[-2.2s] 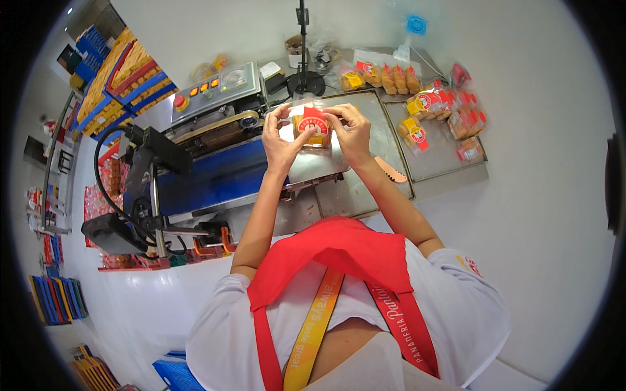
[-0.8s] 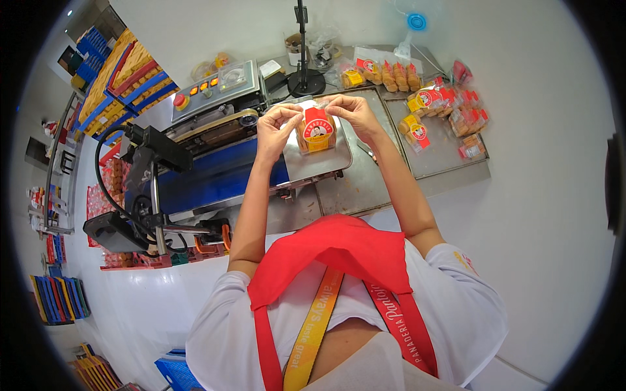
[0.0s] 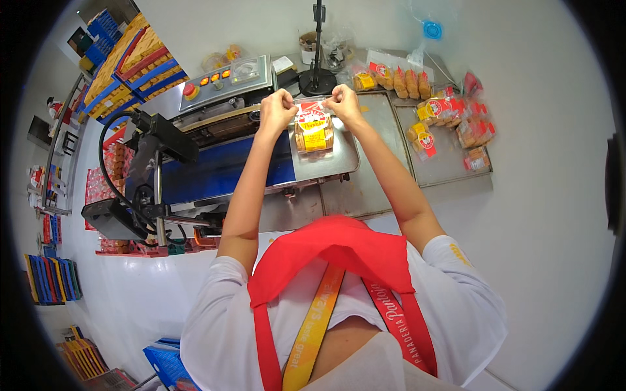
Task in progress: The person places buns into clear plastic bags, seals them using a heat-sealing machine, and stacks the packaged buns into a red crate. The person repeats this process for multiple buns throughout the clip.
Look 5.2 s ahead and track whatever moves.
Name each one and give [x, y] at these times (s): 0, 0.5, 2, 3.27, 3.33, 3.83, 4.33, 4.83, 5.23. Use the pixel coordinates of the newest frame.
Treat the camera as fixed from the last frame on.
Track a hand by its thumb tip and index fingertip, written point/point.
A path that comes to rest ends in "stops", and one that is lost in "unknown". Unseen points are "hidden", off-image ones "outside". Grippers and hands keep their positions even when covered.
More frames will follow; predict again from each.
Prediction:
clear bag of buns with red and yellow label: [313, 128] [309, 126] [270, 133] [229, 154] stops
clear bag of buns with red and yellow label: [422, 140] [422, 140] [422, 141] [344, 151] [343, 153] [344, 169] [321, 137] [323, 129] [320, 131]
small round golden bun: hidden hidden hidden [344, 135] [343, 139] [344, 147] [395, 107] [396, 125] [384, 124]
left hand: [296, 108]/[289, 105] [295, 112]/[297, 106] [266, 154]/[266, 137] [340, 158]/[338, 122] [337, 161]/[336, 124] [339, 169]/[339, 131] [326, 139]/[317, 115] [325, 130]/[314, 110] [323, 134]/[312, 113]
right hand: [323, 103]/[332, 96] [318, 105]/[320, 105] [427, 150]/[427, 158] [368, 148]/[352, 134] [366, 151]/[350, 137] [362, 151]/[351, 141] [401, 120]/[401, 112] [403, 132]/[406, 126] [391, 130]/[393, 124]

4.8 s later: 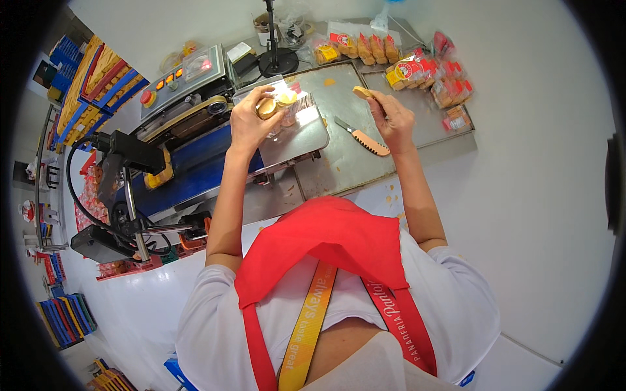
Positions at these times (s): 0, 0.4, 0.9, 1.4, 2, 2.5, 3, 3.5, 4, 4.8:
knife with peach handle: [363, 138] [363, 138] [363, 138] [355, 140] [358, 140] [349, 144] [348, 141] [346, 136] [348, 133] [353, 157]
small round golden bun: [362, 93] [349, 93] [327, 132] [336, 129] [337, 129] [332, 131] [327, 134] [326, 133] [327, 133] [305, 96]
left hand: [286, 110]/[272, 91] [285, 114]/[271, 95] [323, 125]/[327, 116] [331, 133]/[325, 124] [335, 134]/[332, 122] unknown
right hand: [370, 99]/[373, 92] [358, 98]/[359, 91] [337, 145]/[332, 132] [356, 141]/[363, 131] [357, 143]/[358, 149] [352, 148]/[357, 151] [350, 148]/[355, 152] [348, 147]/[352, 151] [353, 137]/[358, 132] [314, 91]/[313, 90]

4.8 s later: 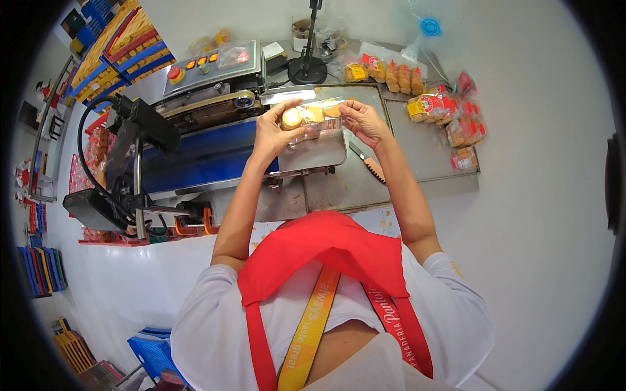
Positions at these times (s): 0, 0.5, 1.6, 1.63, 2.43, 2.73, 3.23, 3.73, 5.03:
clear bag of buns with red and yellow label: [308, 120] [301, 134] [303, 112] [302, 116] [306, 127] [306, 126] [305, 125] [304, 129] [298, 124]
left hand: [310, 131]/[299, 102] [303, 146]/[292, 116] [297, 114]/[285, 97] [296, 113]/[284, 97] [287, 108]/[283, 104] [286, 108]/[287, 107] [287, 106]/[288, 101] [284, 101]/[277, 97] [280, 107]/[279, 97]
right hand: [342, 107]/[341, 107] [340, 126]/[324, 121] [322, 115]/[330, 99] [323, 113]/[330, 100] [325, 106]/[324, 104] [323, 109]/[323, 107] [321, 102]/[319, 101] [321, 101]/[326, 94] [284, 104]/[284, 96]

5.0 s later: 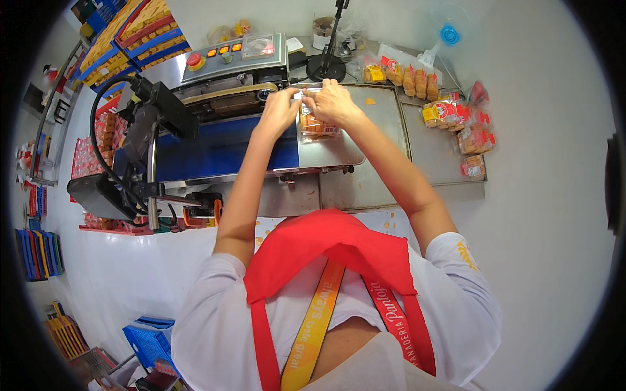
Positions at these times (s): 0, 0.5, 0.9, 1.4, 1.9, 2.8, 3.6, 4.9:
clear bag of buns with red and yellow label: [317, 121] [275, 122] [274, 119] [268, 118] [249, 125] stops
clear bag of buns with red and yellow label: [472, 167] [472, 167] [472, 167] [472, 164] [401, 115] [337, 98] [332, 112] [325, 119]
left hand: [299, 103]/[298, 93] [282, 132]/[264, 107] [263, 134]/[249, 111] [271, 137]/[255, 100] [387, 128]/[383, 97] [320, 93]/[327, 81] [312, 95]/[309, 89] [304, 95]/[295, 90]
right hand: [303, 100]/[302, 92] [268, 109]/[275, 99] [431, 128]/[439, 123] [469, 154]/[470, 157] [420, 107]/[415, 120] [356, 104]/[381, 74] [345, 97]/[347, 96] [341, 99]/[346, 95]

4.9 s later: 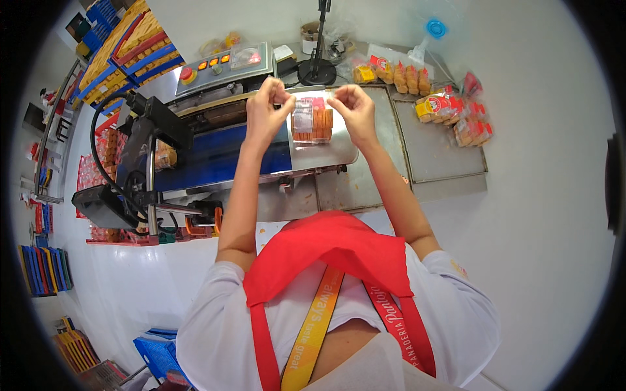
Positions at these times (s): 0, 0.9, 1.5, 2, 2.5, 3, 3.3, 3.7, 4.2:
clear bag of buns with red and yellow label: [312, 119] [306, 122] [262, 119] [270, 119] [164, 159] stops
clear bag of buns with red and yellow label: [464, 133] [464, 133] [464, 133] [464, 133] [445, 126] [374, 99] [353, 117] [330, 93] [322, 111]
left hand: [292, 98]/[283, 94] [289, 95]/[293, 92] [269, 135]/[260, 114] [282, 140]/[269, 111] [338, 133]/[334, 93] [361, 95]/[364, 93] [342, 104]/[363, 112] [310, 102]/[301, 86] [303, 97]/[301, 94]
right hand: [329, 100]/[334, 96] [305, 101]/[305, 97] [268, 108]/[272, 101] [455, 110]/[457, 108] [448, 110]/[450, 112] [400, 87]/[400, 93] [369, 65]/[372, 63] [333, 105]/[352, 79] [337, 97]/[336, 92]

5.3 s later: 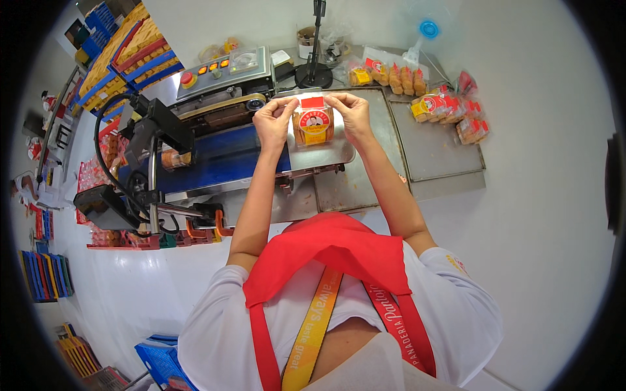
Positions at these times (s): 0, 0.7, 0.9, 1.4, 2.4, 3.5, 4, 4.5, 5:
clear bag of buns with red and yellow label: [314, 122] [309, 120] [309, 118] [311, 118] [285, 129] hidden hidden hidden hidden
left hand: [296, 103]/[294, 100] [294, 97]/[289, 97] [293, 99]/[283, 97] [291, 94]/[291, 90] [286, 132]/[278, 111] [285, 313]/[283, 310] [243, 339]/[244, 340] [165, 309]/[167, 309] [95, 240]/[95, 238]
right hand: [327, 100]/[327, 98] [325, 98]/[327, 95] [326, 100]/[332, 95] [318, 97]/[326, 92] [282, 110]/[281, 102] [149, 226]/[140, 205] [130, 309]/[124, 308] [99, 223]/[98, 213] [127, 170]/[126, 156]

